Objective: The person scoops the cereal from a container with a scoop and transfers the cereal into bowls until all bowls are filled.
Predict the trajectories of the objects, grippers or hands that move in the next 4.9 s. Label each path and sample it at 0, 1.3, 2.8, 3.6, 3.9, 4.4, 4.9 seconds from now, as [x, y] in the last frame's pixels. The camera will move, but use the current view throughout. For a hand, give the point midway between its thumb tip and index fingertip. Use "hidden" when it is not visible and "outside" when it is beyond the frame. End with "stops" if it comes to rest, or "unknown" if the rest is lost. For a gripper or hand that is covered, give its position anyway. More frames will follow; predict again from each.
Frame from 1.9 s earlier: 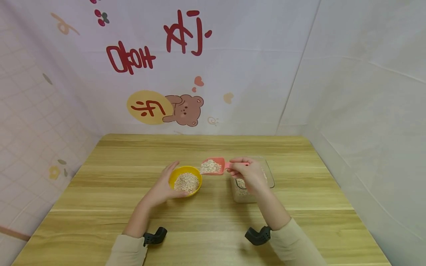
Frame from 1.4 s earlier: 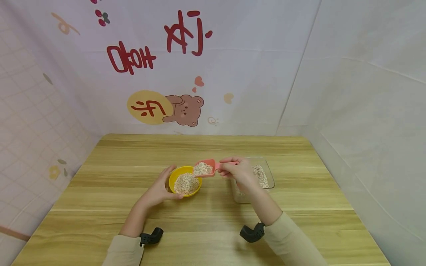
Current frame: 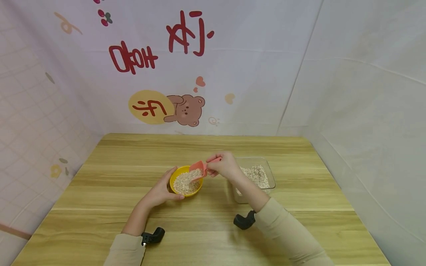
pink plastic scoop: [202, 168] [210, 167] [240, 165] [260, 167] [263, 169] [263, 172] [261, 173]
left hand: [180, 182] [181, 182] [200, 177] [226, 179] [234, 179] [240, 176] [242, 173]
right hand: [206, 165] [215, 165] [251, 165] [269, 167] [272, 168] [270, 170] [268, 171]

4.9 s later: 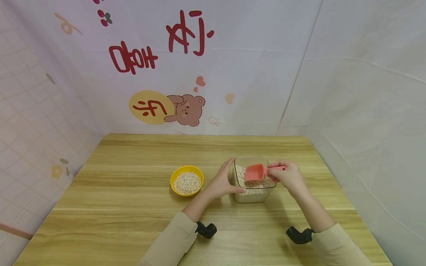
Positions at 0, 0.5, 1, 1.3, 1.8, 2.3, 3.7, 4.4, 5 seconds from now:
pink plastic scoop: [262, 172] [257, 173] [254, 173] [252, 172] [250, 170] [252, 168] [257, 166] [254, 163] [243, 162]
right hand: [268, 170] [263, 172] [257, 170] [256, 169] [255, 167] [258, 166] [267, 165] [264, 162] [254, 161]

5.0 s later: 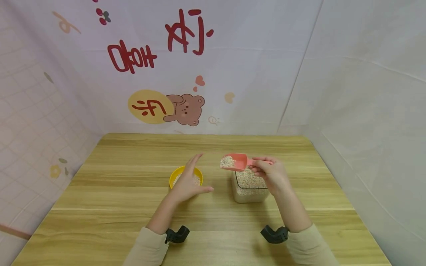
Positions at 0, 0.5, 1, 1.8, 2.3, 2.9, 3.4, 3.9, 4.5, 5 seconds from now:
pink plastic scoop: [242, 162] [232, 163] [223, 165] [212, 168] [207, 169] [203, 168] [202, 166] [202, 165] [207, 167] [217, 166]
left hand: [209, 170] [195, 172] [185, 175] [180, 179] unknown
right hand: [253, 160] [242, 161] [233, 163] [220, 165] [214, 166] [208, 166] [205, 165] [207, 163] [213, 164] [226, 163]

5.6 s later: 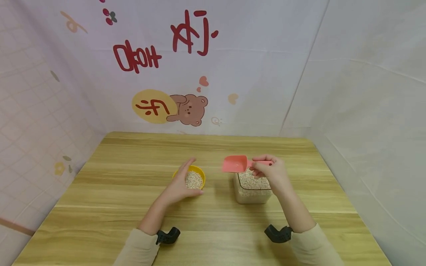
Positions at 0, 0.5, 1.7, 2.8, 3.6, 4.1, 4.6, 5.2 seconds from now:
pink plastic scoop: [243, 163] [256, 165] [266, 173] [260, 174] [254, 172] [252, 170] [253, 169] [257, 169]
left hand: [200, 175] [217, 177] unknown
right hand: [253, 163] [265, 165] [274, 172] [265, 172] [257, 169] [258, 167] [261, 166] [266, 166]

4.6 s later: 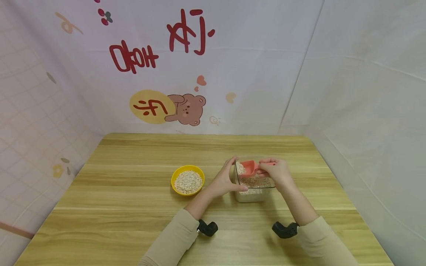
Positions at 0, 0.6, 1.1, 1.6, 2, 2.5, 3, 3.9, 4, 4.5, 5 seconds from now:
pink plastic scoop: [252, 168] [256, 168] [258, 167] [259, 166] [260, 164] [255, 162] [245, 161] [227, 163] [225, 164] [218, 166] [212, 167]
right hand: [260, 164] [265, 165] [268, 164] [269, 164] [270, 163] [266, 160] [256, 160] [237, 161] [235, 162] [228, 163] [220, 163]

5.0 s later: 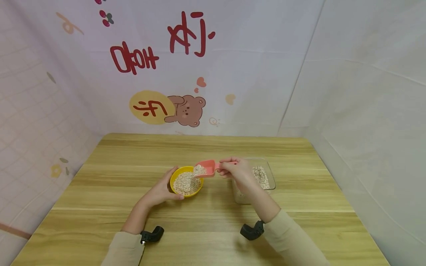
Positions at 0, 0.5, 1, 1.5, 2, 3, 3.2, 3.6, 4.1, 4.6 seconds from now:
pink plastic scoop: [212, 168] [207, 167] [205, 167] [205, 165] [205, 162] [204, 164] [203, 165] [205, 166] [207, 164] [213, 163]
right hand: [219, 164] [214, 164] [211, 164] [209, 162] [210, 160] [208, 163] [207, 165] [209, 165] [211, 163] [221, 162]

